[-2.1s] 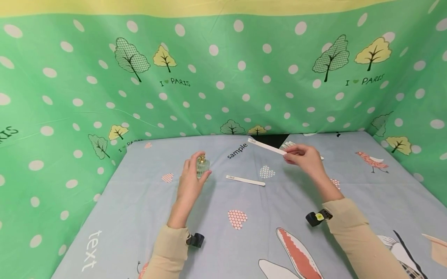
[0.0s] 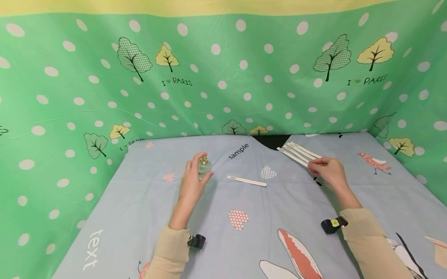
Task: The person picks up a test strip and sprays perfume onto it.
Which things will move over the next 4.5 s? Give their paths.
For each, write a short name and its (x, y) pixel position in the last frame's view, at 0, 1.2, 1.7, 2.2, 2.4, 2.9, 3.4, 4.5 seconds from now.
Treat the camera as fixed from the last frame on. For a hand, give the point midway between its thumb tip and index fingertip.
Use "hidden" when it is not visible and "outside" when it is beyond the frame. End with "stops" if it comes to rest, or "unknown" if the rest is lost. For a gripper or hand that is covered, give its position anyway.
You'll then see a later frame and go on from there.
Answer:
glass perfume bottle with gold sprayer: (204, 167) (205, 167) (204, 168) (205, 167) (205, 167) (207, 166) (215, 163) (214, 158)
white paper test strip: (247, 181) (247, 181) (247, 181) (246, 179) (245, 177) (248, 164) (249, 155) (260, 150)
left hand: (206, 164) (206, 163) (206, 164) (206, 163) (207, 163) (210, 162) (217, 159) (215, 153)
right hand: (308, 164) (283, 167) (270, 178) (263, 184) (262, 181) (266, 166) (267, 157) (276, 153)

